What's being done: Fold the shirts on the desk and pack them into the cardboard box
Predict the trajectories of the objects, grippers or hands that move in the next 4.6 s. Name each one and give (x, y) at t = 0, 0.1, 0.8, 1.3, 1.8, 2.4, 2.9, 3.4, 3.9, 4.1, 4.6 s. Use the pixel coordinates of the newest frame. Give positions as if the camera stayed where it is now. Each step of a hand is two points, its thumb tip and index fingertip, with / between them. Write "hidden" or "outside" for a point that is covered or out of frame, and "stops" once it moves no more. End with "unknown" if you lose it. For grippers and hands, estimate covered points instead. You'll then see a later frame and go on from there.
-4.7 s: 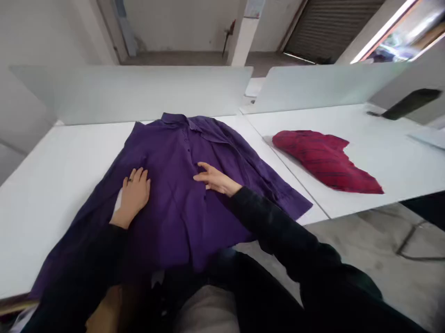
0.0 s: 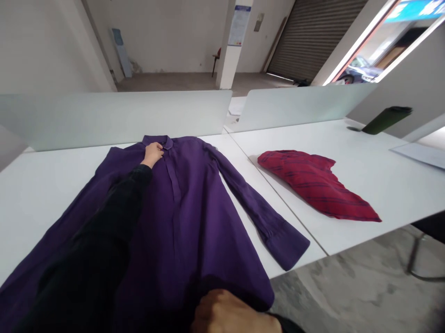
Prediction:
purple button-up shirt: (167, 222) (167, 221) (172, 209) (174, 208) (170, 208) (168, 216) (172, 209) (163, 218) (162, 217) (164, 220) (167, 217)
left hand: (163, 154)/(164, 149) (163, 155)/(163, 148) (155, 153)/(158, 148) (157, 151)/(164, 150) (154, 140)/(156, 140) (158, 181)/(161, 175) outside/(190, 332) outside outside outside outside

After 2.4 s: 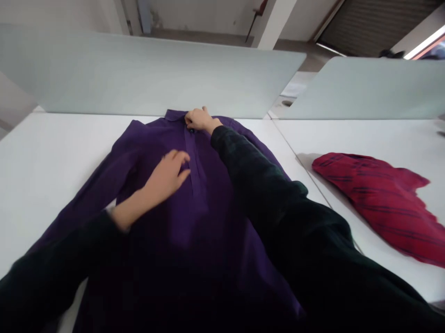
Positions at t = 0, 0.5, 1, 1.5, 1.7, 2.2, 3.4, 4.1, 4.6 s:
purple button-up shirt: (184, 203) (189, 200) (184, 213) (185, 214) (187, 216) (185, 209) (188, 212) (190, 205) (192, 204)
red plaid shirt: (381, 201) (381, 201) (381, 201) (381, 201) (381, 201) (381, 201) (381, 201) (381, 201) (434, 212)
left hand: (188, 171)/(191, 163) outside outside outside outside outside (211, 155)/(205, 144) stops
right hand: (188, 126)/(188, 126) (191, 124)/(195, 130) (191, 128)/(191, 127) (192, 121)/(192, 121) (189, 115)/(194, 120) (194, 129)/(189, 121) (296, 197)/(302, 201) (286, 181)/(290, 183) (331, 162)/(324, 166)

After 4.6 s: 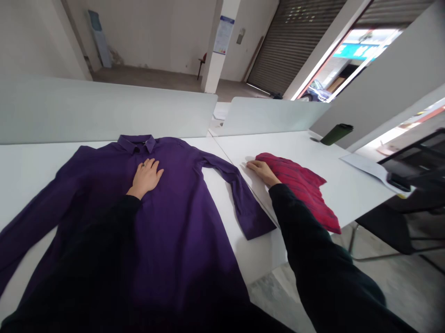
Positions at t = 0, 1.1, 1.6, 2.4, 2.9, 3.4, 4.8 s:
purple button-up shirt: (149, 217) (145, 214) (145, 207) (152, 196) (150, 199) (148, 212) (141, 212)
red plaid shirt: (300, 187) (311, 194) stops
left hand: (162, 170)/(158, 161) (162, 168)/(158, 160) (196, 158)/(193, 151) (206, 162)/(200, 152) (213, 170)/(208, 161) (167, 143)/(168, 143) (95, 156)/(95, 150)
right hand: (247, 165)/(246, 168) (285, 152)/(280, 148) (286, 144)/(285, 147) (305, 141)/(305, 139) unknown

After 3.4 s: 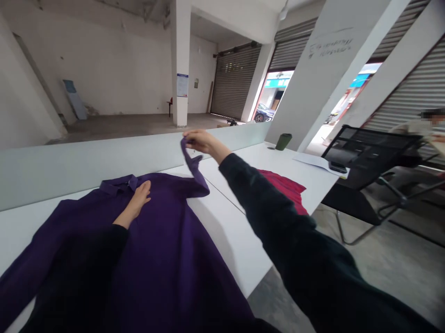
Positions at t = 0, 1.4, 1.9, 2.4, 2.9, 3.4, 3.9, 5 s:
purple button-up shirt: (139, 250) (132, 255) (133, 256) (135, 258) (136, 256) (134, 259) (138, 253) (140, 276)
left hand: (149, 181)/(150, 180) (81, 208)/(81, 203) unknown
right hand: (184, 141)/(185, 136) (184, 202)/(186, 194) (186, 196)/(181, 194) (186, 195)/(180, 194) (181, 189)/(178, 190) (137, 193)/(133, 194) (155, 182)/(152, 177) (147, 231)/(140, 226)

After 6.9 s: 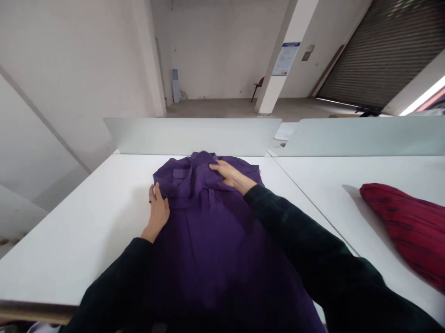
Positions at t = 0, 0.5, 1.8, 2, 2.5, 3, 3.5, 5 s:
purple button-up shirt: (212, 227) (214, 225) (215, 219) (213, 217) stops
left hand: (165, 199)/(158, 183) (168, 200)/(169, 188) (170, 188)/(173, 186) (169, 189)/(173, 188) (167, 190)/(172, 189) (167, 191)/(172, 190) (166, 190)/(171, 189) (179, 166)/(176, 162)
right hand: (207, 167)/(207, 166) (262, 175)/(262, 171) (221, 163)/(219, 161) (183, 170)/(180, 169) (184, 156)/(183, 156) (170, 161)/(170, 163) (169, 160)/(171, 160) (257, 168)/(256, 163)

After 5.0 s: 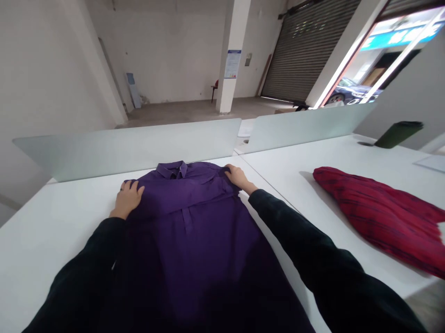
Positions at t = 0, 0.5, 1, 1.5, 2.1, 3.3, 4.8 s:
purple button-up shirt: (191, 236) (188, 235) (190, 235) (191, 246) stops
left hand: (140, 188)/(137, 183) (135, 191)/(129, 187) (137, 201)/(133, 195) (111, 318)/(111, 288) outside outside (115, 294)/(108, 280)
right hand: (227, 172)/(225, 167) (229, 174)/(230, 172) (237, 180)/(235, 176) (266, 273)/(259, 264) outside outside outside/(293, 324)

